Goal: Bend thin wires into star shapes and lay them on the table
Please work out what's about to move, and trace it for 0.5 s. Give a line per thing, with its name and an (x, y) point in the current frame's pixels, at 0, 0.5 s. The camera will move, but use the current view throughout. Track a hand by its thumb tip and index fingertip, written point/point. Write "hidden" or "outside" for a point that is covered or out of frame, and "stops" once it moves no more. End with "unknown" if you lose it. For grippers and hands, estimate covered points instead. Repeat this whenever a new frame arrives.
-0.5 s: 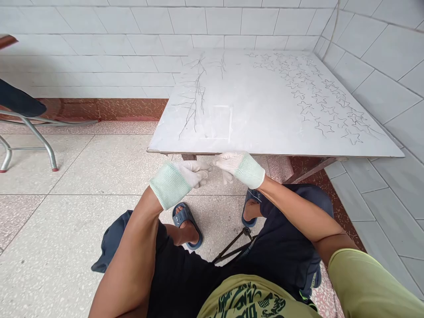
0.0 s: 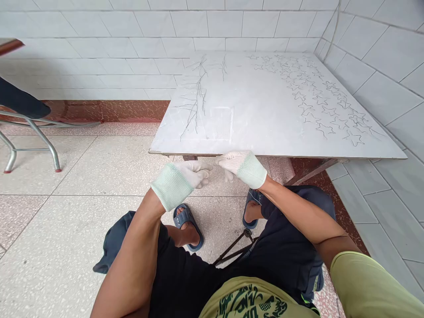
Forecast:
left hand: (206, 172)/(211, 172) (203, 163)/(204, 172)
right hand: (216, 160)/(221, 173) (219, 153)/(220, 164)

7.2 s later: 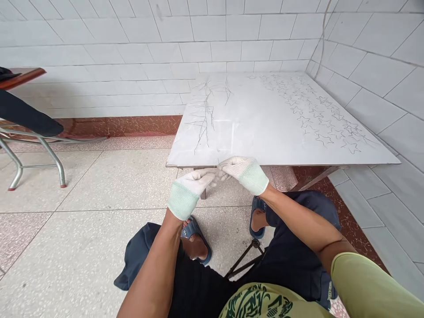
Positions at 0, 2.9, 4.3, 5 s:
thin metal wire: (221, 171) (235, 196) (230, 188) (227, 189)
left hand: (212, 173)/(214, 174) (235, 196)/(230, 201) (220, 193)/(224, 197) (223, 189)/(221, 190)

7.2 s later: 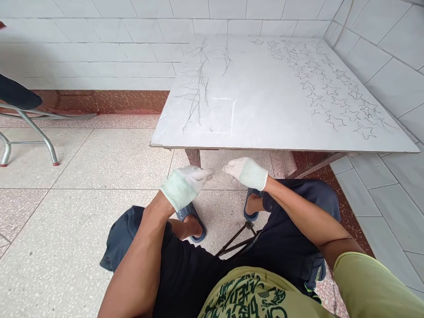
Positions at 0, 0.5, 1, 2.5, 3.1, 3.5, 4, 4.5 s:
thin metal wire: (217, 172) (217, 173) (217, 171) (215, 172) (210, 170) (209, 169) (207, 169) (211, 173)
right hand: (224, 170)/(229, 178) (219, 173)/(225, 178) (220, 168)/(223, 178) (219, 175)/(222, 178) (211, 169)/(211, 180) (215, 170)/(210, 179) (214, 177)/(207, 178) (214, 172)/(210, 181)

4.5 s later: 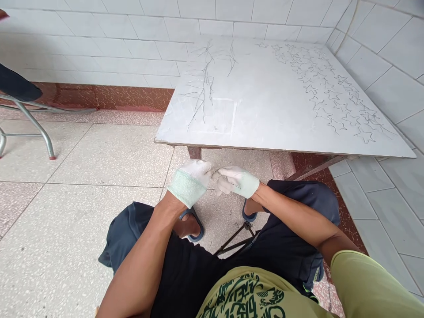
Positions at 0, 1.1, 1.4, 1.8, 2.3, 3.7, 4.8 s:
thin metal wire: (214, 171) (209, 168) (207, 169) (205, 169) (190, 157) (210, 163) (215, 170)
right hand: (217, 170)/(213, 179) (215, 173)/(231, 187) (211, 171)/(227, 185) (211, 179)/(234, 193) (232, 186)/(256, 195) (219, 172)/(214, 174) (214, 179)/(218, 180)

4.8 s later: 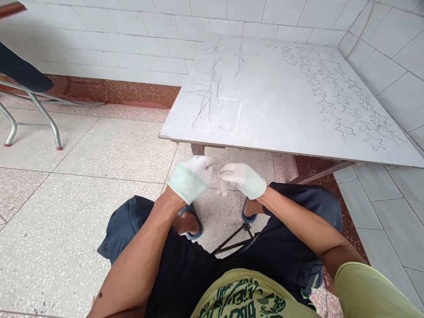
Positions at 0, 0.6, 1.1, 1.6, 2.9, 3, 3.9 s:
thin metal wire: (217, 168) (213, 170) (213, 169) (206, 167) (213, 170) (213, 170) (219, 145)
left hand: (209, 165)/(215, 173) (204, 160)/(208, 163) (204, 158)/(209, 159) (199, 157)/(203, 165) (206, 162)/(210, 164) (208, 159)/(210, 165) (203, 155)/(201, 160)
right hand: (216, 176)/(220, 178) (213, 178)/(218, 187) (216, 174)/(212, 180) (219, 179)/(207, 179) (216, 180)/(218, 188) (216, 180)/(219, 188) (230, 161)/(233, 169)

